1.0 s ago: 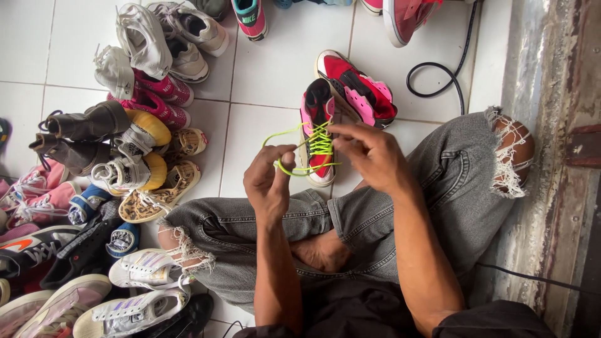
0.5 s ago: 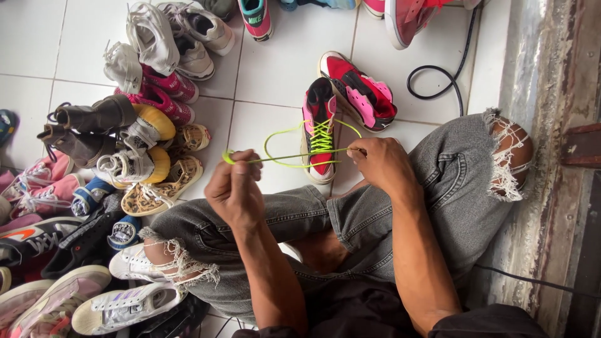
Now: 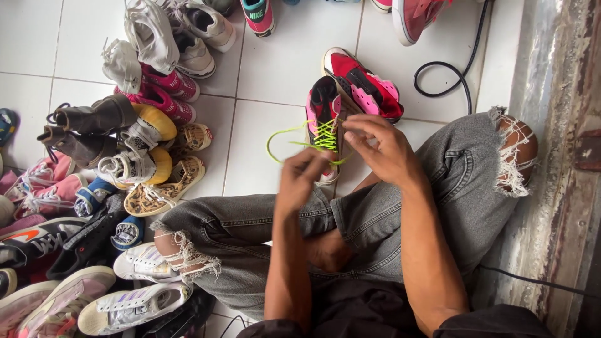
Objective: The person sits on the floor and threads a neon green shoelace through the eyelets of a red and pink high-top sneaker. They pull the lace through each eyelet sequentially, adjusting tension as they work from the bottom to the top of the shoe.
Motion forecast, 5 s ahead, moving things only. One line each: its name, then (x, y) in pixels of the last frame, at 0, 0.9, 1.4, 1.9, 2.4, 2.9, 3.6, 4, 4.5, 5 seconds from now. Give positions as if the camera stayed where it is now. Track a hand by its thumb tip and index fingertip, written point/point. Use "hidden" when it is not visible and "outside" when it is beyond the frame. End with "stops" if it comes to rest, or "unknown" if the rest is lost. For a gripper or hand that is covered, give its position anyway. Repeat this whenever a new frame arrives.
neon green shoelace: (321, 139) (326, 136) (324, 134) (319, 138) (319, 137) (319, 136) (324, 128) (325, 132) (323, 125) (325, 131)
left hand: (331, 152)/(334, 160) (324, 116)/(322, 118) (316, 111)/(314, 107) (311, 113)/(313, 107) (311, 115)/(313, 108) (306, 113)/(310, 101) (268, 109)/(269, 107) (311, 122)/(307, 123) (247, 114)/(254, 118) (307, 129)/(304, 129)
right hand: (348, 138)/(342, 126) (330, 122)/(326, 115) (328, 114)/(325, 112) (324, 110)/(325, 113) (323, 110)/(320, 110) (321, 111)/(317, 109) (350, 115)/(349, 112) (338, 134)/(342, 133) (352, 95)/(348, 99) (346, 129)/(348, 122)

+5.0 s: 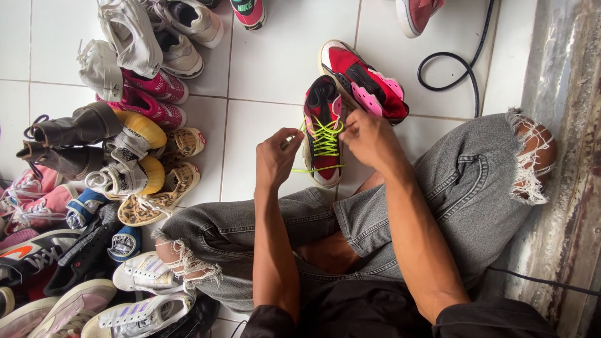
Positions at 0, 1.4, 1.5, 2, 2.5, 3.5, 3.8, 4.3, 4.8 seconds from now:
left hand: (303, 137)/(300, 136) (308, 119)/(307, 117) (301, 118)/(305, 116) (299, 127)/(302, 120) (298, 129)/(309, 122) (330, 151)/(328, 128) (296, 152)/(296, 152) (327, 154)/(328, 150) (302, 173)/(303, 173)
right hand: (345, 136)/(347, 127) (340, 117)/(339, 121) (340, 118)/(338, 121) (340, 121)/(341, 122) (341, 122)/(341, 122) (326, 144)/(319, 136) (368, 123)/(362, 112) (325, 145)/(320, 142) (343, 119)/(336, 118)

